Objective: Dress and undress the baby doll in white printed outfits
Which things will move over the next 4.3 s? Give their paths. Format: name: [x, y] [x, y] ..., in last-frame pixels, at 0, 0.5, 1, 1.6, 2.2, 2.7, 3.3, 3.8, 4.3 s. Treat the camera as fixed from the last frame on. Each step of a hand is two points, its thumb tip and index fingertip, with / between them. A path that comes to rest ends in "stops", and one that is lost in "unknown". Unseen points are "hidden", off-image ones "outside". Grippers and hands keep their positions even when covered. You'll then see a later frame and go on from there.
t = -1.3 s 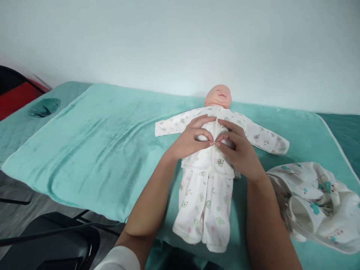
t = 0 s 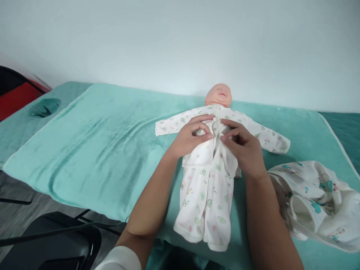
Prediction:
baby doll in white printed romper: [211, 164] [211, 164] [211, 164] [211, 164] [211, 164] [213, 162] [223, 160] [219, 163] [216, 161]
white printed baby jacket: [213, 145] [215, 138] [215, 136] [215, 135] [215, 136] [199, 137] [191, 143] [190, 144] [188, 145]
left hand: [215, 135]/[209, 137] [191, 115]/[190, 112] [194, 112]/[194, 114] [185, 116]/[195, 111] [183, 114]/[190, 112] [183, 116]/[187, 114] [171, 124]/[177, 120] [178, 125]/[177, 114] [175, 126]/[175, 115]
right hand: [223, 136]/[226, 139] [241, 129]/[247, 119] [240, 113]/[235, 110] [240, 119]/[231, 106] [222, 112]/[220, 102] [190, 122]/[190, 120] [201, 115]/[202, 110] [190, 122]/[192, 117] [242, 122]/[241, 114]

